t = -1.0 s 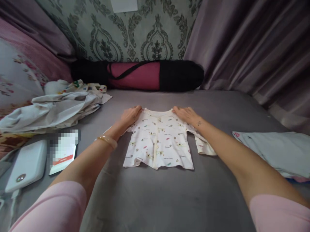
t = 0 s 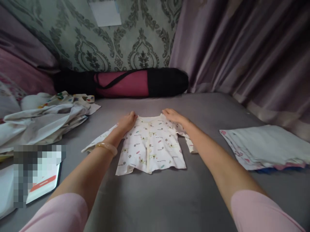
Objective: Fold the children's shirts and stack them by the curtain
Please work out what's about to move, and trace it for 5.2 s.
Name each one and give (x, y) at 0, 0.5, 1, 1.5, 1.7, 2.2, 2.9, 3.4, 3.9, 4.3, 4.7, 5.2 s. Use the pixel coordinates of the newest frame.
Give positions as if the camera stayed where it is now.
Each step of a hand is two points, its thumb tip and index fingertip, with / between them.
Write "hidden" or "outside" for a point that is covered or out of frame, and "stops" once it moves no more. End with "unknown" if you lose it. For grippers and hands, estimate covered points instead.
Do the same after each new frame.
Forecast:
left hand: (137, 116)/(135, 117) (162, 121)/(165, 118) (175, 124)/(174, 119) (178, 127)/(176, 120) (178, 127)/(176, 120) (183, 131)/(177, 121) (185, 135)/(176, 119) (183, 135)/(176, 117) (88, 138)/(89, 138) (109, 141)/(106, 140) (100, 139)/(96, 138) (86, 134)/(86, 131)
right hand: (164, 112)/(164, 115) (191, 141)/(196, 140) (210, 128)/(203, 126) (211, 131)/(208, 129) (206, 130)/(206, 128) (210, 127)/(210, 126) (183, 128)/(180, 121) (184, 128)/(180, 121) (177, 122)/(172, 115) (127, 124)/(123, 120) (124, 126)/(125, 120) (119, 128)/(123, 120)

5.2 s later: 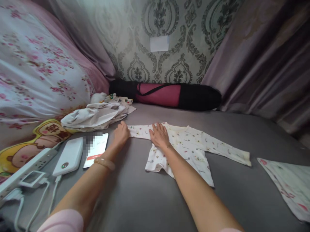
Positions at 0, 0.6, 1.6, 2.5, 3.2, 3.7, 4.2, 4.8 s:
left hand: (125, 130)/(125, 127) (129, 127)/(121, 126) (153, 163)/(146, 164) (160, 161)/(159, 157) (209, 176)/(208, 163) (227, 199)/(216, 173) (210, 211)/(209, 213) (144, 140)/(149, 139)
right hand: (150, 130)/(153, 124) (160, 128)/(160, 123) (209, 176)/(209, 177) (219, 167)/(212, 164) (213, 151)/(205, 148) (215, 151)/(206, 148) (188, 157)/(189, 146) (157, 169)/(154, 168)

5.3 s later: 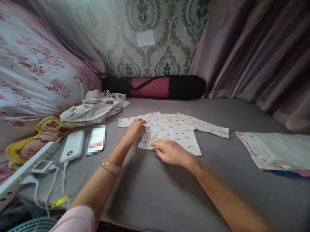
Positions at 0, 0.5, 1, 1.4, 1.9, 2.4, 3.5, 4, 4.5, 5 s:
left hand: (143, 125)/(147, 124) (168, 155)/(163, 147) (168, 155)/(166, 148) (168, 148)/(167, 148) (173, 150)/(171, 151) (177, 163)/(172, 163) (146, 138)/(142, 147) (143, 145)/(139, 150) (145, 143)/(136, 150) (160, 134)/(158, 125)
right hand: (159, 148)/(152, 149) (170, 154)/(169, 149) (174, 140)/(175, 142) (175, 140)/(175, 143) (175, 142)/(174, 146) (169, 147)/(172, 152) (149, 131)/(148, 125) (147, 130)/(149, 124) (144, 133)/(147, 124) (178, 136)/(180, 128)

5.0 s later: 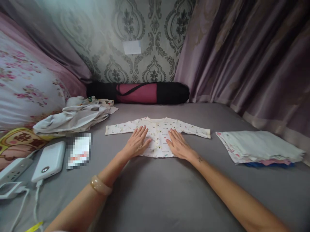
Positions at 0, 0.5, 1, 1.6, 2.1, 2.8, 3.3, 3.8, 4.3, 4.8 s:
left hand: (149, 139)/(147, 131) (158, 145)/(156, 134) (159, 147)/(159, 138) (173, 126)/(176, 124) (178, 126)/(178, 122) (181, 130)/(177, 121) (182, 133)/(180, 120) (182, 133)/(180, 123) (161, 114)/(162, 117) (159, 119)/(157, 119)
right hand: (166, 140)/(168, 132) (162, 146)/(161, 136) (168, 146)/(168, 137) (208, 131)/(207, 129) (208, 122)/(206, 124) (210, 121)/(211, 121) (205, 110)/(203, 111) (186, 107)/(186, 110) (185, 108)/(185, 108) (189, 110)/(182, 112)

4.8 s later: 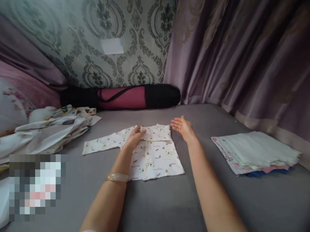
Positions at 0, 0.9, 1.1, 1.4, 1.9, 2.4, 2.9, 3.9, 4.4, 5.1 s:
left hand: (148, 129)/(146, 128) (140, 131)/(142, 128) (140, 132)/(143, 131) (139, 136)/(142, 131) (139, 139)/(141, 135) (125, 128)/(124, 123) (125, 128)/(124, 124) (151, 137)/(143, 130) (151, 138)/(143, 130) (91, 141)/(87, 142)
right hand: (181, 117)/(173, 119) (159, 132)/(163, 126) (159, 133)/(163, 126) (159, 133)/(163, 127) (159, 133)/(164, 127) (145, 135)/(149, 128) (133, 135)/(138, 127) (157, 131)/(162, 125) (154, 130)/(157, 123) (128, 136)/(130, 129)

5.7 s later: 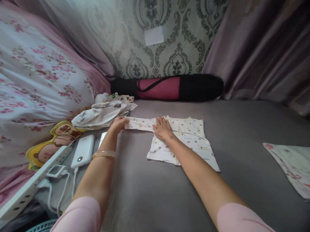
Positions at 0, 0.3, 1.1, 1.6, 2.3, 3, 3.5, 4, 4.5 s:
left hand: (129, 122)/(127, 121) (130, 115)/(128, 113) (174, 111)/(173, 111) (162, 126)/(161, 118) (162, 123)/(162, 119) (157, 125)/(157, 121) (152, 122)/(153, 120) (161, 123)/(162, 119) (164, 132)/(168, 127)
right hand: (154, 125)/(157, 119) (153, 126)/(156, 119) (193, 119)/(182, 122) unknown

